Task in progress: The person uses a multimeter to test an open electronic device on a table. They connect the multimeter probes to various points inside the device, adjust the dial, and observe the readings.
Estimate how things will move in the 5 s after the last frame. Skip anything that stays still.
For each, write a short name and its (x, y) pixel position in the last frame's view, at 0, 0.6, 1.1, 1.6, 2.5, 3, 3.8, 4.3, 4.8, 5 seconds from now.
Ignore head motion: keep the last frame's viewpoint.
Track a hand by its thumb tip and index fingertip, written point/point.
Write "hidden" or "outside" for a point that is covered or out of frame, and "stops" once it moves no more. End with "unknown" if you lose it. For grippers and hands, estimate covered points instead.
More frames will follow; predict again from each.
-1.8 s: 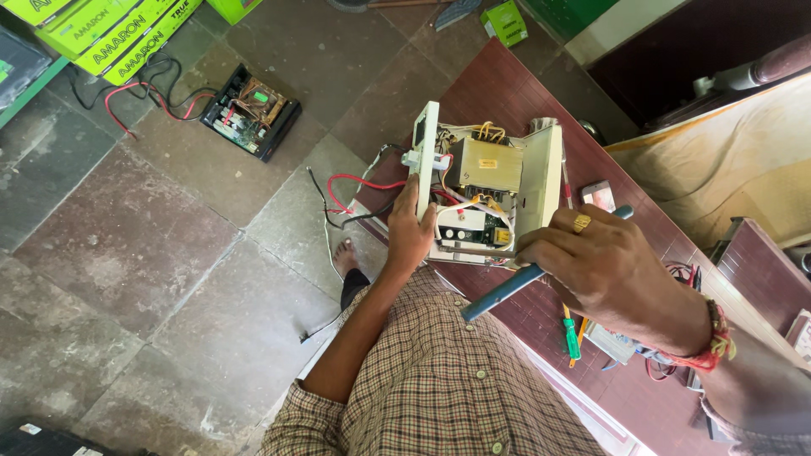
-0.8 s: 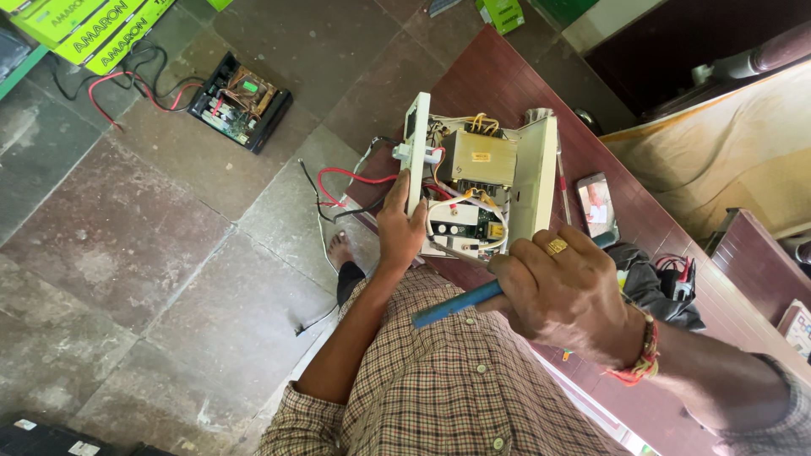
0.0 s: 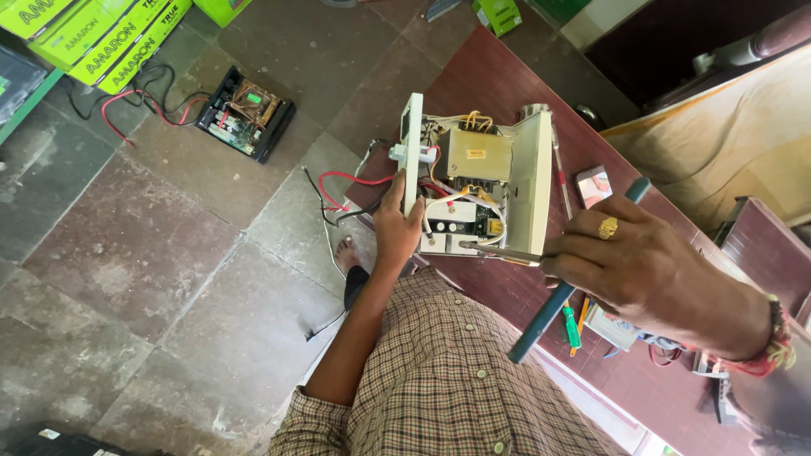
blue T-handle socket wrench: (542, 261) (543, 263) (535, 266) (527, 263) (538, 265) (535, 264) (599, 233) (550, 231) stops
right hand: (560, 281)/(561, 270) (567, 287)/(561, 277) (568, 286)/(557, 285) (539, 311)/(531, 263) (517, 292)/(556, 264) (535, 264)/(535, 258) (610, 263)/(602, 257) (561, 255)/(554, 249) stops

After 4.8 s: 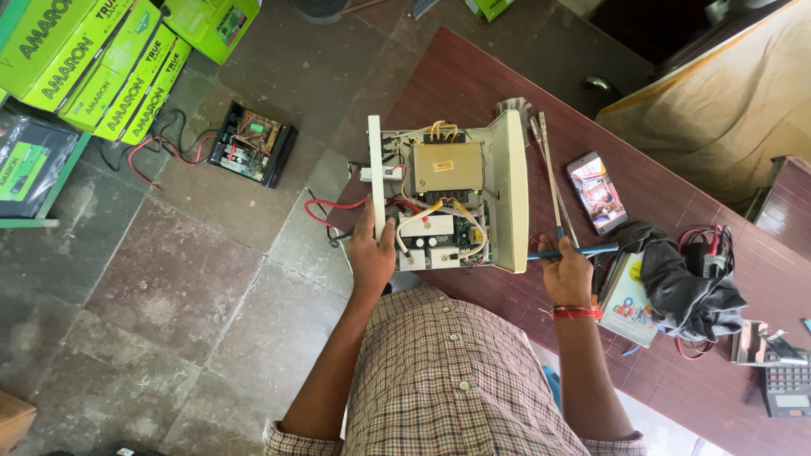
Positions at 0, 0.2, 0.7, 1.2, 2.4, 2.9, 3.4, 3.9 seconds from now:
left hand: (391, 221)/(370, 196) (390, 220)/(369, 195) (390, 220)/(369, 194) (389, 220)/(369, 195) (392, 223)/(373, 202) (352, 238)/(351, 232) (357, 211)/(355, 206) (354, 218)/(355, 211)
right hand: (566, 239)/(559, 236) (568, 241)/(560, 239) (579, 242)/(575, 244) (581, 243)/(577, 246) (505, 290)/(504, 279) (497, 305)/(501, 283) (497, 305)/(507, 276) (491, 302)/(507, 277)

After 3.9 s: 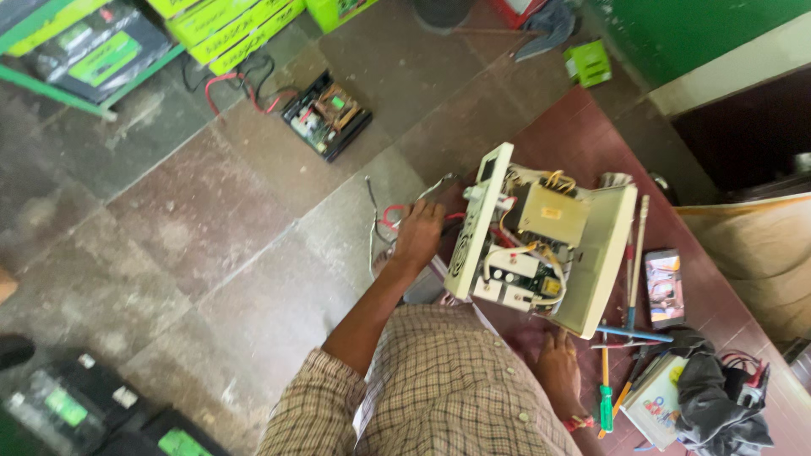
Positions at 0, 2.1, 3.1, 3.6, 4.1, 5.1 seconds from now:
black digital multimeter: (745, 386) (745, 386) (754, 364) hidden hidden (404, 357)
dark grey cloth: (712, 405) (703, 374) (668, 404) (655, 372) (662, 373) (677, 377)
left hand: (434, 224)/(438, 217) (622, 236)/(634, 220) (667, 317)/(726, 326) unknown
right hand: (525, 352)/(548, 334) (694, 377)/(710, 374) (636, 408)/(650, 419) (642, 381)/(660, 389) (704, 321)/(719, 308) (429, 355)/(438, 307)

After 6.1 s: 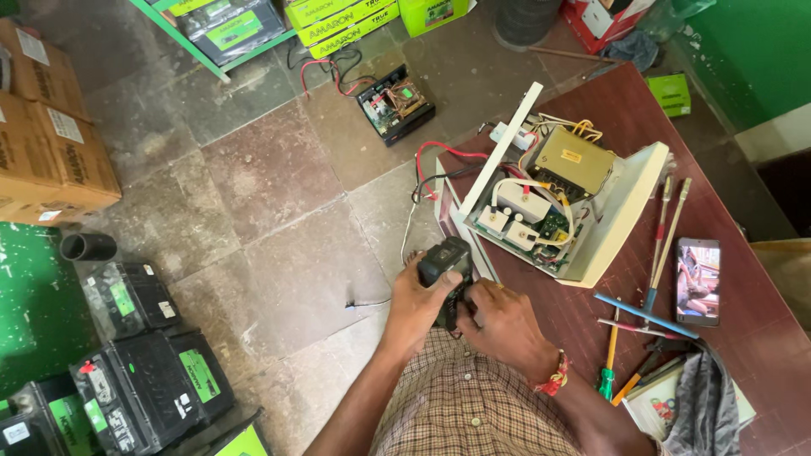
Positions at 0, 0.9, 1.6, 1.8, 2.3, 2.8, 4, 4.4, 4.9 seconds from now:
black digital multimeter: (446, 279) (450, 271) (452, 283) (452, 282) (453, 282) (453, 283) (455, 285) (462, 259) (476, 266)
left hand: (461, 273)/(453, 256) (426, 247)/(451, 245) (433, 241)/(461, 256) (434, 241)/(464, 264) (432, 239)/(464, 263) (438, 239)/(467, 263) (433, 245)/(464, 264) (440, 251)/(460, 236) (455, 290)/(458, 278)
right hand: (464, 309)/(474, 301) (455, 296)/(463, 281) (461, 312)/(456, 294) (462, 312)/(454, 293) (473, 314)/(453, 291) (475, 312)/(456, 293) (470, 311)/(458, 293) (452, 307)/(489, 248) (457, 307)/(496, 259)

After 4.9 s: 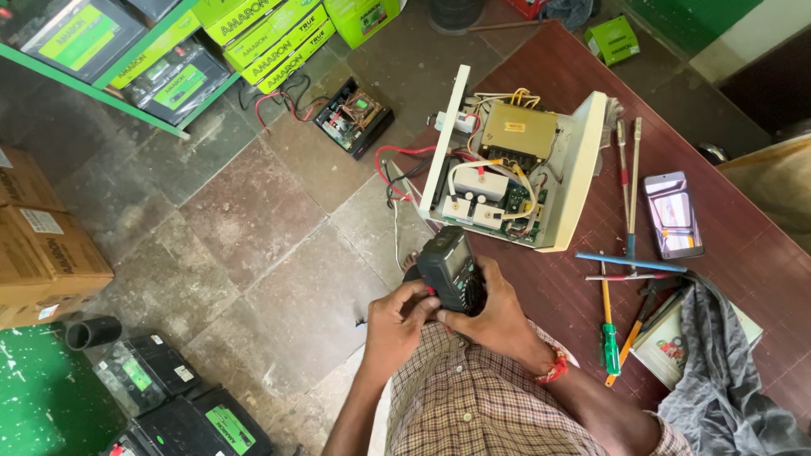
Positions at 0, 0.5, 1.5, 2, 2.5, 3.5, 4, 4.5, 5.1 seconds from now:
black digital multimeter: (452, 271) (454, 282) (464, 283) (469, 299) (471, 301) (590, 168) (552, 151) stops
red multimeter probe: (431, 291) (396, 276) (412, 297) (418, 304) (426, 305) (422, 272) (414, 258) (479, 248) (473, 245)
black multimeter probe: hidden (403, 272) (398, 284) (403, 289) (410, 288) (410, 261) (427, 233) (495, 233) (490, 241)
left hand: (435, 301)/(437, 288) (406, 286)/(412, 282) (445, 284)/(448, 284) (452, 296)/(453, 283) (458, 296)/(457, 280) (436, 277)/(439, 261) (431, 250)/(444, 251) (494, 253)/(496, 262) (475, 247)/(484, 239)
right hand: (443, 317)/(471, 259) (446, 322)/(479, 264) (465, 319)/(484, 267) (487, 298)/(473, 282) (473, 298)/(469, 288) (595, 211)/(610, 146) (555, 184)/(564, 129) (501, 234)/(494, 230) (486, 241)/(478, 241)

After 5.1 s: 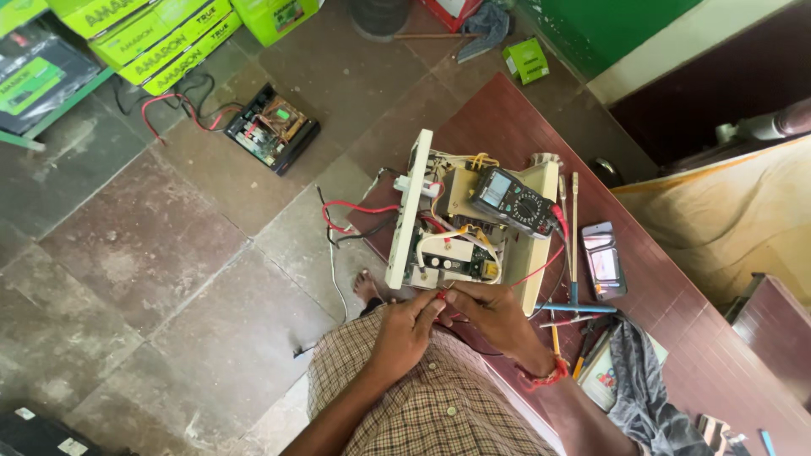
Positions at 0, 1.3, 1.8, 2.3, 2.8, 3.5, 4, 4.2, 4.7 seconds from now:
red multimeter probe: (438, 299) (394, 274) (404, 251) (417, 239) (419, 232) (423, 224) stops
black multimeter probe: (454, 294) (558, 285) (662, 281) (520, 276) (493, 270) (475, 253) stops
left hand: (441, 303)/(447, 291) (411, 272)/(400, 246) (404, 263)/(403, 238) (425, 268)/(419, 235) (421, 244)/(416, 229) (430, 239)/(417, 222) (426, 234)/(415, 227) stops
right hand: (451, 296)/(441, 291) (565, 284)/(566, 267) (690, 291)/(647, 278) (515, 278)/(513, 266) (497, 277)/(500, 266) (476, 263)/(478, 252) stops

